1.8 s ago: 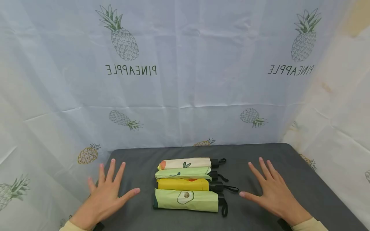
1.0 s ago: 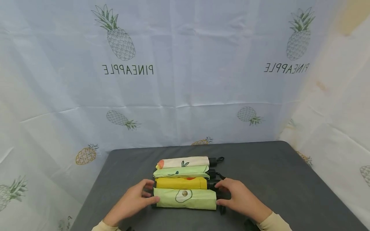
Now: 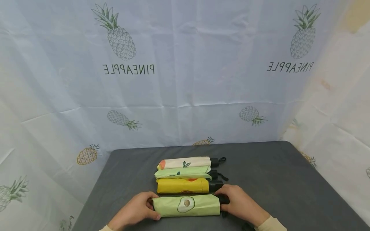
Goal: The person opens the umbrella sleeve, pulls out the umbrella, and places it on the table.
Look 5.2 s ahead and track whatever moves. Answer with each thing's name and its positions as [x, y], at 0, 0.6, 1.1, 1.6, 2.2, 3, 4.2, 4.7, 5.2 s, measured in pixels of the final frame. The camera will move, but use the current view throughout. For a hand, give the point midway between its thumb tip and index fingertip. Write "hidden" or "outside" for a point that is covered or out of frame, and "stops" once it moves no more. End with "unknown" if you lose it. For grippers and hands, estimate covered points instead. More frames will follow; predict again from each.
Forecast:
green avocado-print umbrella sleeve: [186, 205] [185, 188] [186, 168] [187, 167] [188, 165] stops
black folded umbrella with yellow tip: [223, 200] [225, 183] [224, 163] [224, 161] [225, 162] [228, 160] [231, 159] [231, 159] [233, 161]
left hand: [159, 211] [158, 191] [162, 172] [163, 167] [164, 165] [166, 166] stops
right hand: [216, 205] [217, 188] [220, 164] [221, 163] [221, 163] [224, 162] [228, 158] [228, 159] [231, 159]

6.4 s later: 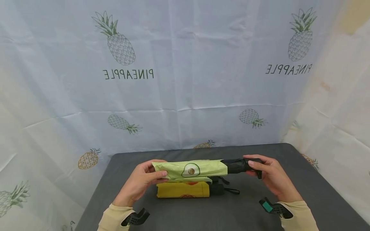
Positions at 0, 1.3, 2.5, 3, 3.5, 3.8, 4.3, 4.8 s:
green avocado-print umbrella sleeve: [190, 169] [189, 168] [184, 169] [187, 198] [187, 208] stops
black folded umbrella with yellow tip: [238, 166] [249, 165] hidden [260, 160] [258, 160] [259, 163] stops
left hand: [166, 170] [164, 169] [159, 171] [162, 194] [164, 209] [164, 214] [159, 209] [154, 188]
right hand: [248, 161] [269, 158] unknown

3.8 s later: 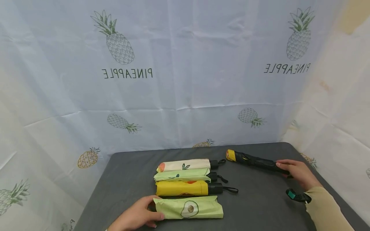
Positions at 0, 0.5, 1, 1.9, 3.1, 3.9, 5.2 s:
yellow orange-print umbrella sleeve: [182, 188] [182, 188] [182, 188] [181, 188] [180, 183] [180, 173] [182, 173]
black folded umbrella with green tip: [215, 188] [215, 188] [215, 188] [212, 188] [215, 181] [217, 172] [218, 171]
left hand: [163, 213] [159, 208] [153, 187] [156, 197] [157, 188] [159, 176] [163, 172]
right hand: [279, 164] [279, 167] [275, 163] [214, 190] [215, 183] [217, 170] [220, 168]

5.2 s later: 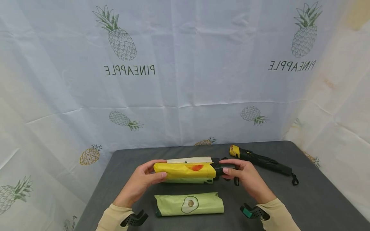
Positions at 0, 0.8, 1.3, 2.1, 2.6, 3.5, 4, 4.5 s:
black folded umbrella with green tip: [220, 169] [223, 169] [223, 168] [225, 168] [226, 167] [228, 167] stops
right hand: [222, 167] [229, 164] [231, 164] [233, 163] [235, 163] [238, 162] [240, 162] [242, 161]

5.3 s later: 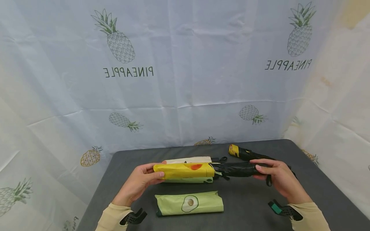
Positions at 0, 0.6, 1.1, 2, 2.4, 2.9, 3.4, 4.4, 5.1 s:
yellow orange-print umbrella sleeve: [184, 171] [181, 169] [179, 177] [180, 187] [182, 187] [178, 182] stops
black folded umbrella with green tip: [238, 169] [247, 168] [263, 166] [263, 166] [263, 168] stops
pale green leaf-print umbrella sleeve: [187, 180] [187, 180] [187, 180] [187, 180] [187, 180] [187, 180] [187, 180] [181, 172] [180, 174]
left hand: [163, 171] [162, 170] [158, 179] [163, 189] [166, 192] [158, 177] [156, 179] [159, 183] [161, 186]
right hand: [255, 165] [274, 165] [290, 168] [286, 169] [287, 174] [274, 160] [223, 168] [214, 179] [214, 180]

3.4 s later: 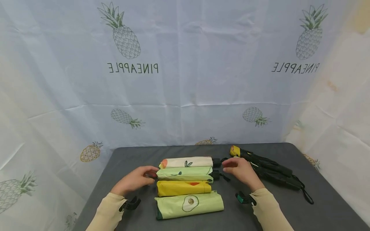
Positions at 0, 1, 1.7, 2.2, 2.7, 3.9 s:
pale green leaf-print umbrella sleeve: [185, 174] [187, 174] [187, 177] [187, 170] [185, 163] [188, 164]
black folded umbrella: [216, 175] [216, 176] [216, 178] [218, 170] [219, 164] [221, 163]
left hand: [157, 178] [159, 183] [161, 185] [161, 175] [162, 167] [164, 164]
right hand: [224, 169] [215, 181] [215, 181] [216, 173] [217, 163] [219, 161]

